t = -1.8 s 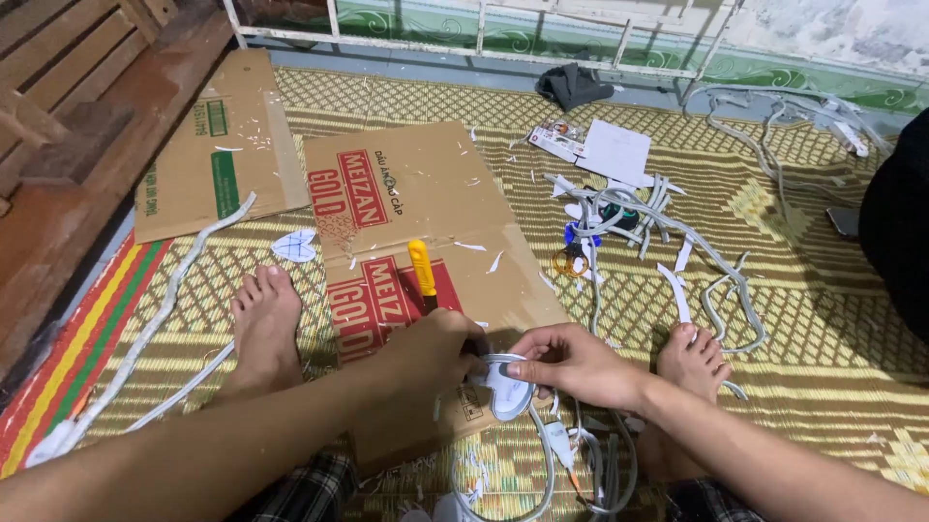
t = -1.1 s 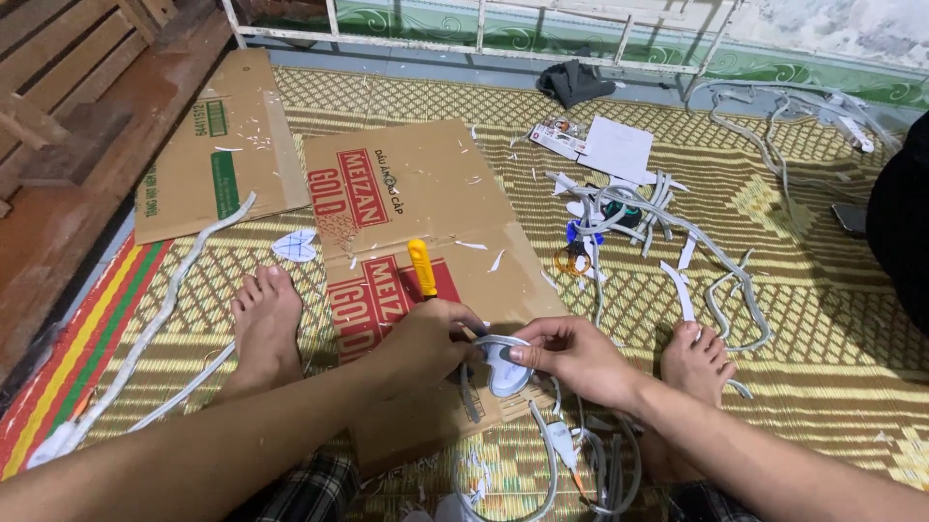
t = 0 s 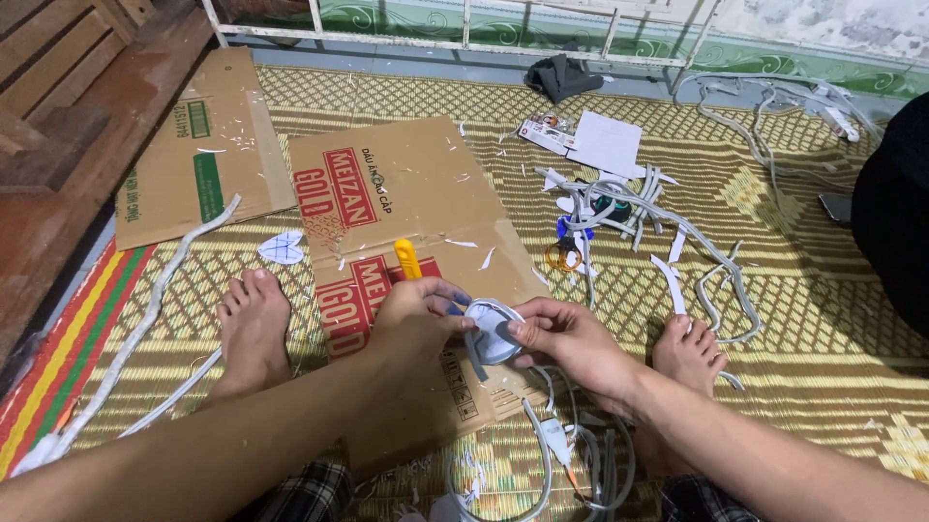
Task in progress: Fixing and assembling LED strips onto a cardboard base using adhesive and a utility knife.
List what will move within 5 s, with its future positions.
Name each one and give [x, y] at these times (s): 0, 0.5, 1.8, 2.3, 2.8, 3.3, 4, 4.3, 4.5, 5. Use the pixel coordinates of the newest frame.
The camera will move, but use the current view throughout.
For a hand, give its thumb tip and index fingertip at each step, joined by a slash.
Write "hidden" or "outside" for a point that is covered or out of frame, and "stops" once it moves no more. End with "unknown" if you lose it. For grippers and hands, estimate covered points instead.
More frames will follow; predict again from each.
heart-shaped cutout edged with grey LED strip: [492, 332] [493, 329] [485, 327] [485, 326] [489, 336] [489, 352] [496, 343] [498, 348] [493, 340] [493, 339]
left hand: [472, 326]/[466, 303] [468, 322]/[464, 298] [473, 315]/[475, 297] [480, 322]/[476, 286] [489, 332]/[491, 294] [493, 351]/[500, 310] [488, 341]/[492, 298] [490, 347]/[491, 304] [482, 331]/[482, 293] [489, 336]/[487, 296]
right hand: [509, 328]/[504, 324] [503, 335]/[502, 322] [501, 361]/[499, 339] [510, 330]/[506, 327] [511, 343]/[508, 346] [509, 360]/[511, 365] [514, 346]/[501, 304] [512, 354]/[497, 311] [507, 351]/[497, 308] [508, 345]/[504, 303]

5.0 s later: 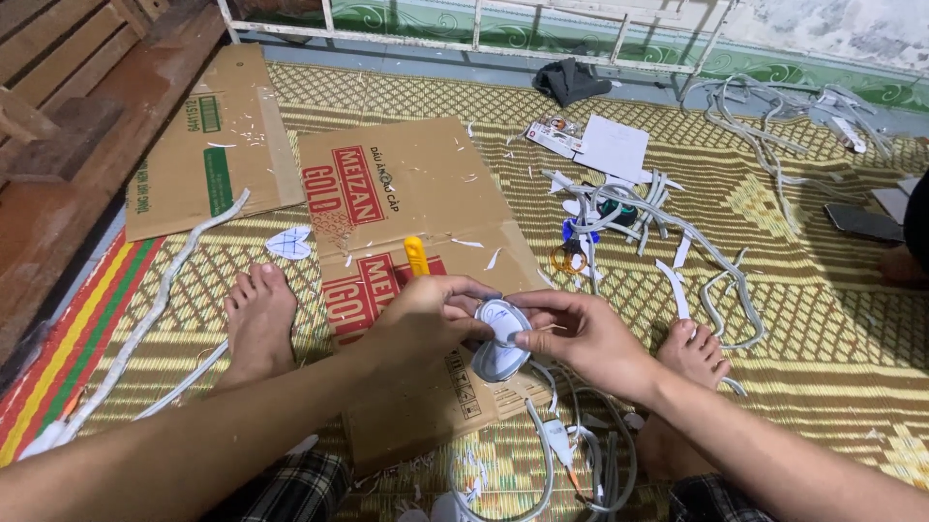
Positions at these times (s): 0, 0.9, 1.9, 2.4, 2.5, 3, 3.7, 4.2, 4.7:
heart-shaped cutout edged with grey LED strip: [499, 339] [503, 325] [513, 334] [515, 332] [515, 333] [513, 338] [515, 318] stops
left hand: [496, 337]/[494, 297] [492, 339]/[504, 285] [507, 321]/[514, 285] [505, 319]/[511, 290] [504, 319]/[513, 288] [507, 305]/[511, 293] [501, 313]/[510, 299] [498, 313]/[503, 295] [504, 321]/[502, 296]
right hand: [514, 346]/[512, 304] [520, 335]/[519, 311] [534, 308]/[521, 299] [539, 308]/[518, 304] [539, 312]/[521, 304] [528, 314]/[526, 279] [526, 318]/[528, 277] [521, 321]/[517, 288] [525, 328]/[522, 300]

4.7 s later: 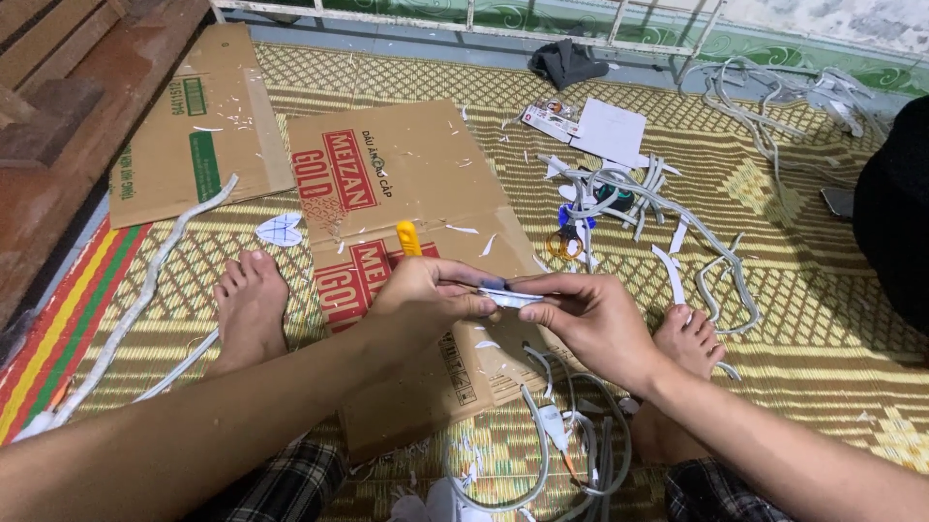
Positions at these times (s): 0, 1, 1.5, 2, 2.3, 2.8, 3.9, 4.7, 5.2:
heart-shaped cutout edged with grey LED strip: [509, 299] [474, 304] [475, 308] [481, 309] [490, 314] [492, 313] [487, 321] [497, 323] [500, 325]
small glue bottle with orange nozzle: [553, 426] [553, 426] [553, 426] [553, 426] [553, 426] [557, 420] [569, 255] [557, 263] [559, 261]
left hand: [500, 309]/[498, 283] [468, 290]/[467, 275] [475, 289]/[476, 277] [470, 294]/[477, 283] [477, 302]/[487, 290] [480, 300]/[491, 291] [492, 319]/[495, 308] [500, 321]/[503, 310] [501, 321]/[506, 311]
right hand: [521, 316]/[518, 288] [524, 303]/[509, 314] [525, 403]/[530, 405] [563, 424]/[545, 404] [565, 452]/[530, 384] [549, 425]/[541, 411] [577, 247]/[580, 219] [558, 253]/[563, 234] [555, 259]/[559, 246]

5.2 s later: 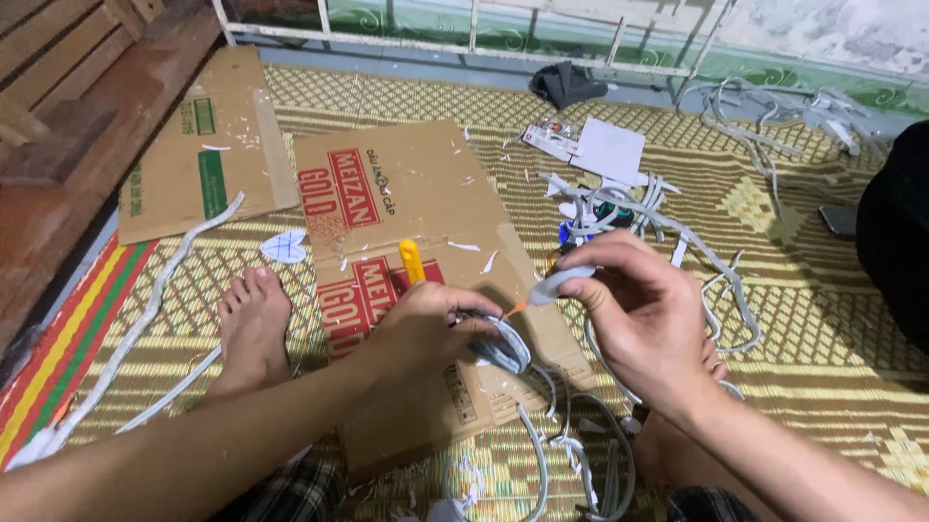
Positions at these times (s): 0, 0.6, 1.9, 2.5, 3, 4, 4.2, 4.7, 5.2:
heart-shaped cutout edged with grey LED strip: [501, 342] [502, 340] [492, 336] [475, 336] [474, 345] [478, 355] [479, 357] [479, 360] [481, 364]
small glue bottle with orange nozzle: [556, 286] [555, 287] [583, 308] [550, 457] [551, 453] [498, 472] stops
left hand: [501, 339]/[507, 328] [503, 332]/[507, 323] [487, 325]/[498, 317] [471, 315]/[473, 309] [474, 316]/[473, 318] [483, 322]/[484, 318] [484, 325]/[485, 320] [489, 331]/[486, 330] [491, 335]/[492, 329]
right hand: [554, 278]/[558, 266] [556, 281]/[558, 270] [584, 275]/[561, 279] [539, 450]/[527, 448] [552, 442]/[526, 440] [493, 372]/[491, 361] [495, 370]/[493, 364] [493, 373]/[492, 364] [506, 350]/[500, 344]

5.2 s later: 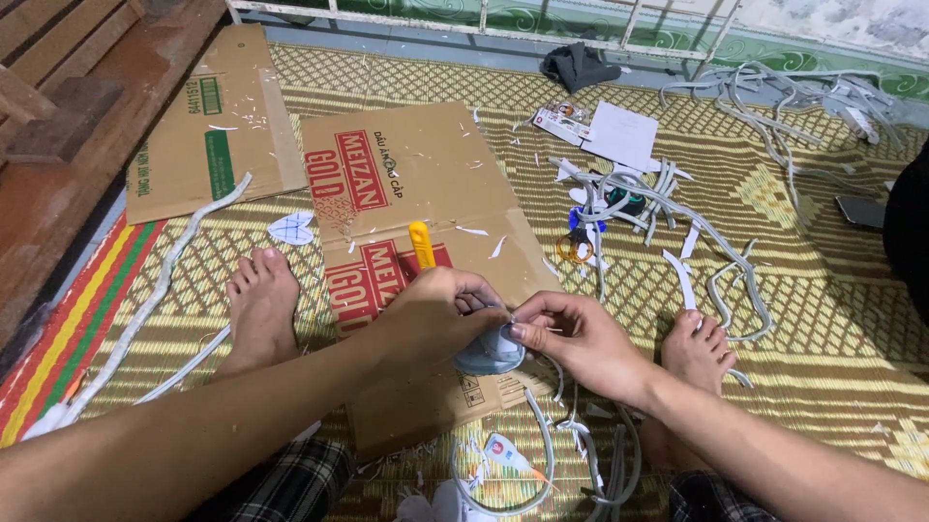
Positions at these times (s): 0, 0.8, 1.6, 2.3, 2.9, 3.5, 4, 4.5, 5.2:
heart-shaped cutout edged with grey LED strip: [491, 348] [493, 335] [490, 327] [489, 319] [483, 305] [502, 312] [486, 309] [498, 319] [501, 318]
small glue bottle with orange nozzle: [507, 454] [507, 454] [507, 454] [507, 454] [507, 454] [507, 451] [533, 328] [565, 270] [565, 271]
left hand: [501, 319]/[502, 313] [486, 340]/[491, 328] [499, 351]/[499, 324] [495, 349]/[496, 323] [495, 329]/[493, 306] [499, 334]/[501, 310] [495, 336]/[498, 313] [502, 345]/[510, 321] [497, 339]/[507, 316]
right hand: [516, 334]/[509, 328] [512, 345]/[510, 323] [519, 335]/[511, 320] [521, 331]/[512, 322] [515, 411]/[520, 384] [533, 463]/[504, 447] [534, 325]/[520, 298] [558, 264]/[565, 237] [561, 261]/[567, 239]

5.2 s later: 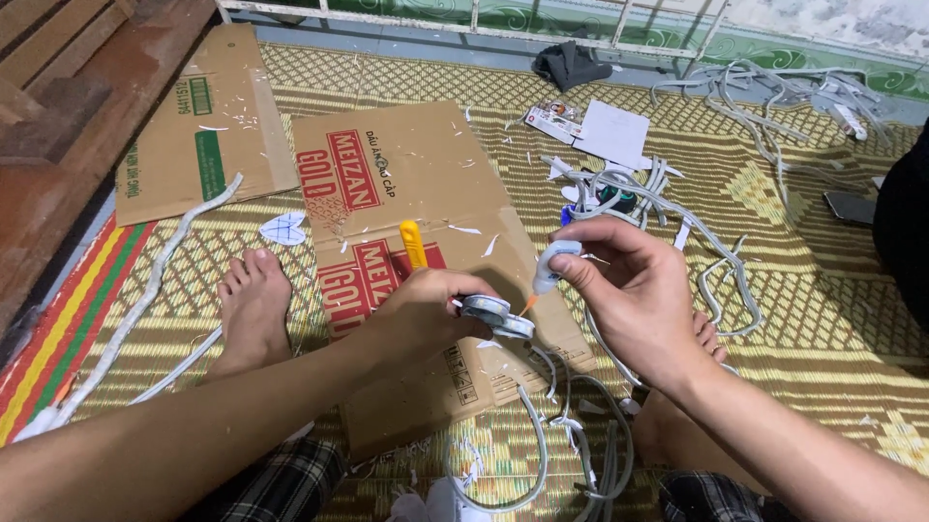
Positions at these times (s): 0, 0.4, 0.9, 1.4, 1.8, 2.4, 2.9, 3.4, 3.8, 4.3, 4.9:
heart-shaped cutout edged with grey LED strip: [493, 316] [494, 315] [495, 315] [495, 315] [490, 312] [477, 311] [479, 324] [484, 332] [490, 340] stops
small glue bottle with orange nozzle: [552, 267] [551, 266] [551, 268] [549, 268] [570, 254] [508, 487] stops
left hand: [489, 337]/[500, 314] [491, 337]/[501, 316] [494, 338]/[503, 315] [496, 337]/[502, 316] [501, 331]/[500, 296] [477, 321]/[481, 281] [484, 329]/[497, 295] [487, 335]/[503, 298] [478, 334]/[487, 306] [479, 327]/[481, 309] [477, 322]/[483, 311]
right hand: [551, 258]/[556, 237] [550, 260]/[553, 237] [549, 260]/[553, 237] [549, 261]/[552, 238] [574, 240]/[574, 220] [506, 441]/[494, 416] [497, 386]/[495, 341] [508, 342]/[492, 329] [499, 334]/[495, 344] [498, 337]/[497, 346] [499, 344]/[500, 348]

